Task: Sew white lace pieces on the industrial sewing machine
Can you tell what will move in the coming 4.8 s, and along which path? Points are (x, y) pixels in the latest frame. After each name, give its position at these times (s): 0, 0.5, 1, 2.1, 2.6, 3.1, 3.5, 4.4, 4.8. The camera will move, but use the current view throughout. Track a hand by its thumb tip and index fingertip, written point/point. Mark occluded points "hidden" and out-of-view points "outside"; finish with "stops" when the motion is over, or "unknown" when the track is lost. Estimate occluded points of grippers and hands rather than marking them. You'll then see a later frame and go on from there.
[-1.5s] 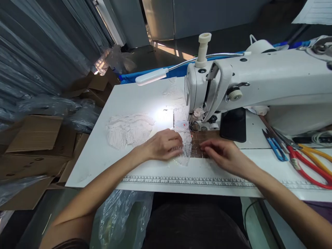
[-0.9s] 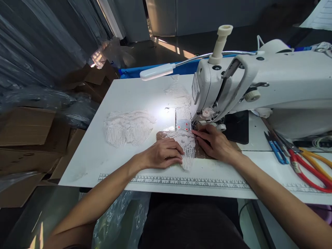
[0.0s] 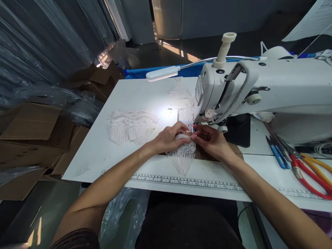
white lace piece: (183, 151) (182, 153) (182, 152) (183, 149) (185, 150) (186, 149) (187, 147) stops
left hand: (191, 142)/(188, 133) (192, 141)/(188, 128) (192, 141)/(189, 126) (189, 131)/(189, 125) (190, 145)/(191, 137) (189, 149)/(192, 137) (181, 146)/(192, 137) (192, 148)/(193, 136) (193, 145)/(193, 133)
right hand: (191, 138)/(192, 128) (191, 141)/(192, 127) (192, 137)/(192, 127) (202, 156)/(190, 151) (202, 155)/(191, 151) (202, 153)/(191, 151) (201, 153)/(193, 151) (208, 148)/(195, 143) (203, 150)/(192, 143)

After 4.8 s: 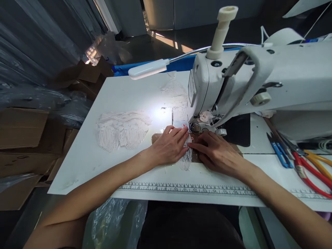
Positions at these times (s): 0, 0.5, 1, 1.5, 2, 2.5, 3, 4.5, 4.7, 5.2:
white lace piece: (185, 150) (184, 148) (184, 147) (183, 147) (184, 147) (185, 145) (186, 142) (184, 138) stops
left hand: (189, 148)/(189, 135) (188, 144)/(190, 134) (187, 143)/(191, 133) (186, 143)/(191, 133) (187, 143)/(191, 133) (188, 140)/(190, 130) (188, 136)/(189, 128) (183, 142)/(183, 143) (181, 133)/(183, 132) (180, 134)/(178, 137)
right hand: (200, 152)/(189, 146) (200, 150)/(189, 143) (199, 151)/(189, 142) (199, 150)/(189, 143) (198, 151)/(189, 143) (199, 148)/(190, 139) (198, 143)/(190, 135) unknown

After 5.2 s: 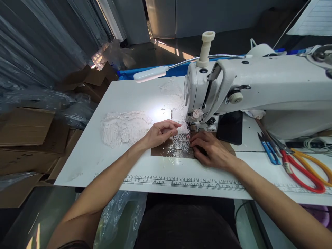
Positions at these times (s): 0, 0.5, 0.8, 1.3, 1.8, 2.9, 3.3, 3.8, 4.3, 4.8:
left hand: (177, 132)/(175, 135) (179, 136)/(177, 137) (184, 144)/(182, 143) (184, 147)/(181, 146) (187, 146)/(186, 143) (185, 151)/(183, 149) (186, 144)/(184, 140) (185, 158)/(184, 145) (186, 149)/(186, 141) (182, 140)/(185, 138)
right hand: (194, 152)/(189, 148) (190, 158)/(184, 146) (191, 158)/(186, 148) (202, 139)/(195, 139) (197, 142)/(188, 136) (199, 145)/(191, 142) (189, 149)/(187, 141) (193, 148)/(190, 144) (190, 147)/(186, 144) (196, 145)/(186, 140)

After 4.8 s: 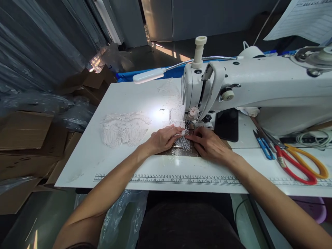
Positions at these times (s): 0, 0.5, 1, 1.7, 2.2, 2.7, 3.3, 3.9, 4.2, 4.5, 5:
white lace piece: (182, 137) (183, 135) (182, 133) (181, 128) (179, 126) (179, 123) (178, 124) (179, 124) (179, 125) (178, 123) (176, 120)
left hand: (181, 138)/(184, 136) (183, 145)/(184, 144) (185, 145)/(185, 146) (185, 146)/(182, 149) (185, 141)/(184, 143) (184, 138)/(186, 139) (184, 138)/(183, 140) (186, 140)/(185, 141) (186, 140)/(185, 141) (186, 143)/(185, 143) (184, 143)/(185, 140)
right hand: (195, 143)/(185, 138) (195, 149)/(185, 146) (195, 150)/(185, 147) (196, 143)/(187, 140) (195, 141)/(186, 134) (198, 136)/(190, 129) (196, 139)/(187, 132) (195, 140)/(186, 134) (196, 142)/(187, 139) (194, 144)/(186, 139) (194, 142)/(186, 136)

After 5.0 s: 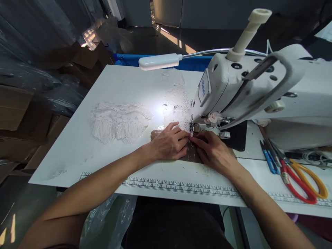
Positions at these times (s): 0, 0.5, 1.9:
white lace piece: (181, 120) (181, 117) (177, 107)
left hand: (188, 147)/(189, 143) (188, 146)/(190, 136) (190, 145)/(190, 124)
right hand: (199, 147)/(190, 139) (198, 143)/(191, 135) (208, 138)/(205, 133)

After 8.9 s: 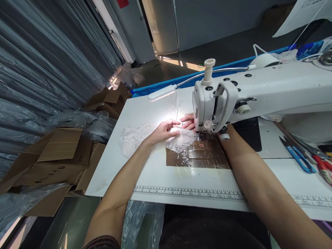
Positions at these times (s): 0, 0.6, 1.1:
left hand: (180, 133)/(182, 127) (188, 135)/(187, 134) (186, 136)/(189, 132)

